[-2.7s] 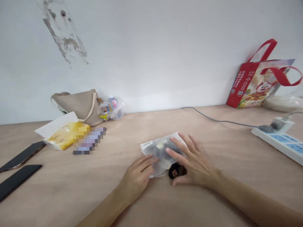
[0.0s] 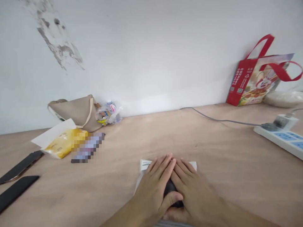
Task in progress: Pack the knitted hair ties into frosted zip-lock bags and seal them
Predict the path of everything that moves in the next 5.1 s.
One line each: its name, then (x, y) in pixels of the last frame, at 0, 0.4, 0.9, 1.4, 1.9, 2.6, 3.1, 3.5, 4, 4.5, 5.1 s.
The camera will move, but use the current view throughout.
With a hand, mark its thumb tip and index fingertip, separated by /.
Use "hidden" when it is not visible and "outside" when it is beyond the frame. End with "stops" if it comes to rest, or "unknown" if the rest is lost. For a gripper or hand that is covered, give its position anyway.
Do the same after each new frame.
frosted zip-lock bag: (169, 188) (171, 194) (171, 193) (174, 209) (170, 201) (172, 197) (173, 183) (174, 174) (170, 171) (173, 174) (167, 172)
left hand: (182, 199)/(176, 160) (182, 200)/(171, 158) (167, 208)/(156, 162) outside/(148, 198) outside/(172, 173) outside/(168, 183) (169, 209)/(169, 173) (171, 204)/(169, 162) (153, 179)/(157, 158) (160, 201)/(148, 155) (211, 188)/(210, 187)
right hand: (162, 216)/(160, 167) outside/(163, 165) (179, 222)/(177, 164) (199, 194)/(198, 163) (174, 226)/(161, 181) (188, 192)/(173, 173) (184, 185)/(176, 164) (183, 190)/(179, 151) (181, 188)/(180, 146) (192, 162)/(190, 142) (206, 176)/(196, 160)

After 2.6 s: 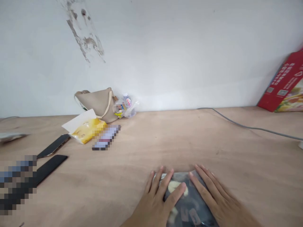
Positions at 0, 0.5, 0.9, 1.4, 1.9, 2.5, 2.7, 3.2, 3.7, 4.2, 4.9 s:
frosted zip-lock bag: (187, 202) (187, 187) (190, 178) (186, 174) (190, 179) (183, 175) (183, 176) (194, 174) (191, 176) (190, 170) (181, 142)
left hand: outside/(183, 187) (182, 212)/(185, 176) (185, 208)/(185, 164) (165, 178)/(172, 158) (174, 203)/(163, 154) (239, 206)/(236, 204) (237, 205)/(232, 207) (159, 197)/(168, 204) (166, 168)/(163, 181) (162, 166)/(160, 168) (156, 143)/(153, 146)
right hand: (204, 200)/(190, 178) (199, 191)/(193, 168) (199, 197)/(199, 157) (197, 194)/(200, 151) (211, 170)/(210, 147) (228, 189)/(215, 168) (228, 189)/(220, 166) (235, 184)/(234, 170) (214, 169)/(217, 181) (224, 169)/(214, 166) (216, 155)/(202, 149)

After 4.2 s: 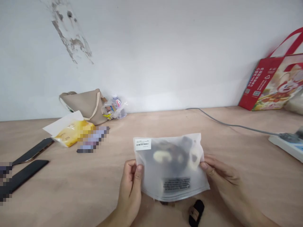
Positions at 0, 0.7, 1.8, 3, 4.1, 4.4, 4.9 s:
frosted zip-lock bag: (170, 167) (164, 141) (171, 153) (159, 142) (164, 153) stops
grey knitted hair tie: hidden (169, 176) (181, 213) (183, 217) stops
olive knitted hair tie: hidden hidden (169, 185) (171, 182) (171, 182) (171, 182) (169, 177)
left hand: (142, 164)/(143, 167) (140, 142)/(138, 146) (159, 158)/(163, 152) (148, 159)/(155, 157) (153, 165)/(162, 150) (151, 165)/(163, 150) (147, 164)/(161, 150)
right hand: (201, 164)/(193, 162) (194, 151)/(184, 147) (186, 187)/(173, 174) (185, 162)/(180, 148) (186, 169)/(178, 154) (189, 174)/(178, 164) (178, 184)/(168, 180)

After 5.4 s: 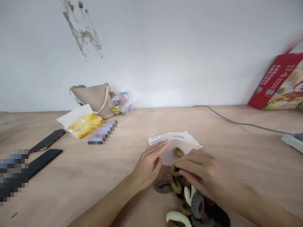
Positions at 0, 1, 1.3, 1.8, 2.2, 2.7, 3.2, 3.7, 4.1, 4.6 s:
frosted zip-lock bag: (176, 146) (177, 147) (178, 147) (178, 147) (180, 148) (179, 147) (177, 148) (179, 133) (175, 146) (181, 150)
olive knitted hair tie: (176, 171) (167, 151) (167, 151) hidden hidden hidden hidden hidden hidden hidden
olive knitted hair tie: (176, 185) (179, 179) (180, 178) (177, 152) (177, 152) (177, 152) (177, 152) (176, 136) (174, 144) (176, 145)
olive knitted hair tie: (186, 209) (186, 209) (186, 209) (186, 209) (186, 209) (186, 209) (184, 190) hidden hidden hidden
brown knitted hair tie: (214, 191) (214, 191) (214, 191) (214, 191) (214, 191) (214, 191) (214, 191) (214, 191) (214, 191) (213, 183)
left hand: (158, 157)/(172, 143) (163, 156)/(171, 143) (163, 157)/(171, 143) (162, 156)/(173, 144) (161, 161)/(178, 150) (161, 161)/(175, 148) (156, 157)/(168, 142) (161, 141)/(169, 123) (157, 151)/(168, 134) (160, 159)/(172, 143)
right hand: (182, 168)/(175, 170) (176, 179)/(173, 185) (178, 174)/(171, 177) (211, 171)/(201, 165) (212, 198)/(200, 184) (196, 204)/(194, 208) (194, 194)/(186, 194) (203, 138)/(197, 134) (208, 150)/(197, 142) (214, 180)/(208, 177)

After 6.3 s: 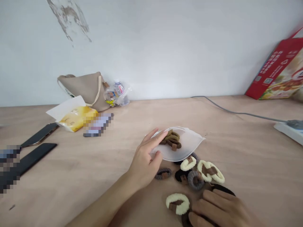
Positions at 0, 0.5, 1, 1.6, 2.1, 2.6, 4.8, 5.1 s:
cream knitted hair tie: (178, 204) (178, 204) (176, 196) (164, 144) stops
cream knitted hair tie: (188, 163) (188, 163) (188, 163) (186, 162) (187, 153) hidden (180, 137) (180, 137)
cream knitted hair tie: (205, 170) (205, 170) (205, 170) hidden hidden (197, 163) (173, 138) (173, 138)
cream knitted hair tie: (214, 173) (214, 173) (214, 173) hidden hidden hidden hidden (204, 161)

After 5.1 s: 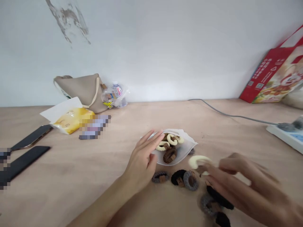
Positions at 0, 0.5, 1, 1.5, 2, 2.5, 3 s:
frosted zip-lock bag: (173, 146) (173, 146) (172, 146) (172, 147) (171, 147) (169, 148) (163, 145)
black knitted hair tie: (220, 197) (220, 197) (200, 161) (158, 152) stops
black knitted hair tie: (178, 178) (178, 178) (178, 178) (180, 176) (180, 172) (161, 149) (161, 149)
black knitted hair tie: (223, 220) (223, 220) (223, 220) (223, 220) (223, 220) (223, 220) (200, 186)
left hand: (150, 154)/(164, 135) (151, 154)/(163, 133) (151, 153)/(164, 133) (150, 154)/(163, 133) (149, 153)/(161, 131) (148, 155)/(161, 131) (144, 149)/(155, 125)
right hand: (216, 177)/(203, 168) (224, 190)/(211, 182) (217, 175)/(206, 177) (197, 187)/(187, 186) (188, 181)/(185, 188) (193, 171)/(182, 171) (204, 212)/(187, 208)

